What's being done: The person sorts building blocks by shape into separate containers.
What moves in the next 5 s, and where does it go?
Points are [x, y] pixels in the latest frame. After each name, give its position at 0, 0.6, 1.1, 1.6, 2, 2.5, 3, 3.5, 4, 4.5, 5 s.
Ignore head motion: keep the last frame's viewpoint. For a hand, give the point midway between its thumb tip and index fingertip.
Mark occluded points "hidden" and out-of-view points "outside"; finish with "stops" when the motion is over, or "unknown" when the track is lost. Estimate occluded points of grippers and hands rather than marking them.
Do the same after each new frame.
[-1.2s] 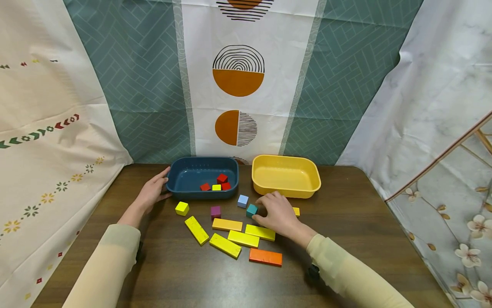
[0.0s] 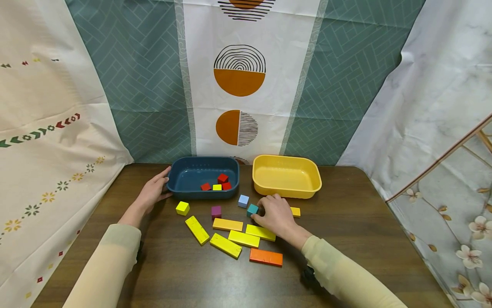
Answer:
teal cube: [252, 210] [253, 205] [255, 194] [253, 183] [249, 175] [241, 168] [235, 167] [231, 167] [228, 178] stops
right hand: [253, 213] [253, 208] [255, 197] [254, 185] [250, 178] [242, 171] [235, 169] [231, 169] [234, 165] stops

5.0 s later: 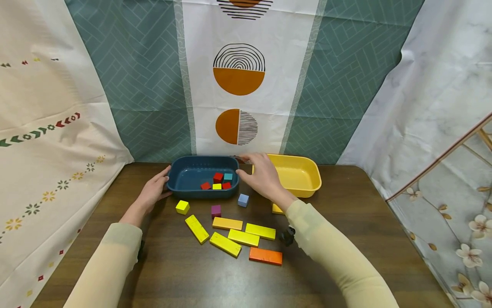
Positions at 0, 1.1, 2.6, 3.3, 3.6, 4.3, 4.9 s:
purple cube: [216, 210] [216, 210] [216, 210] [215, 208] [218, 202] [233, 171] [231, 166]
right hand: [237, 164] [222, 192] [216, 210] [215, 210] [218, 203] [233, 173] [232, 168]

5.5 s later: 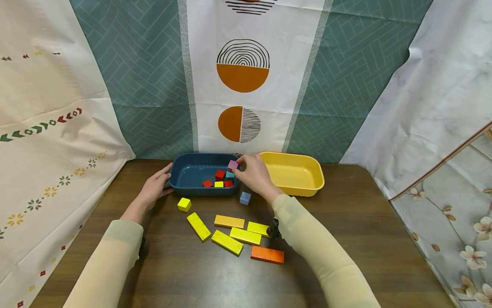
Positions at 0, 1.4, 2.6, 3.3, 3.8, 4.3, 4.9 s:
purple cube: [232, 166] [231, 177] stops
right hand: [233, 168] [235, 161] [245, 175] [244, 193] [245, 200] stops

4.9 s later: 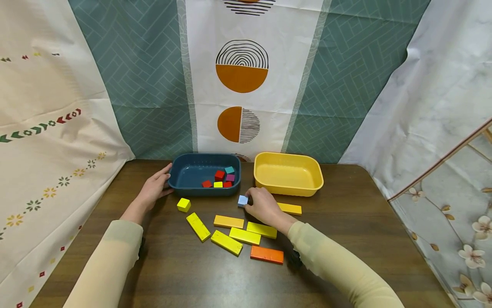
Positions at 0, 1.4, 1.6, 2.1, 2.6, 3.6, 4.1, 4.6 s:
light blue cube: [243, 201] [241, 181] [241, 177] [237, 170] [232, 166] [219, 169] [219, 173] [219, 173]
right hand: [242, 203] [243, 184] [241, 180] [238, 172] [232, 169] [219, 170] [217, 165] [225, 162]

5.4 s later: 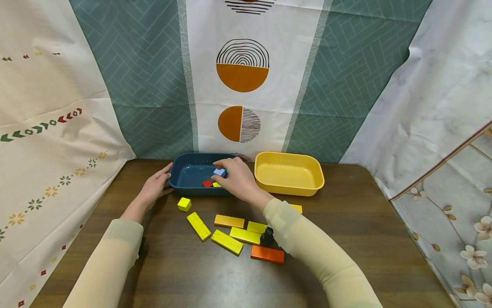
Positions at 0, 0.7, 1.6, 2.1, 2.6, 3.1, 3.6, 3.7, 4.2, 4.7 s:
yellow cube: [184, 204] [184, 204] [183, 204] [180, 213] [179, 213] [178, 214] [184, 206] [185, 204] [192, 191] [202, 174]
right hand: [210, 172] [190, 197] [180, 214] [179, 219] [179, 216] [178, 215] [184, 207] [185, 205] [193, 192] [202, 176]

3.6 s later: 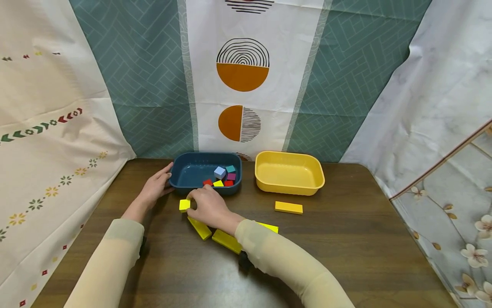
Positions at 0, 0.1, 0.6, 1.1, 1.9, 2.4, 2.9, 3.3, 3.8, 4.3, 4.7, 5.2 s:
yellow cube: [184, 205] [185, 203] [193, 191] [202, 174] [210, 163] [207, 166] [191, 173] stops
right hand: [185, 207] [185, 205] [193, 192] [203, 175] [210, 164] [206, 164] [212, 161] [213, 161] [231, 159] [253, 160] [289, 150] [319, 148]

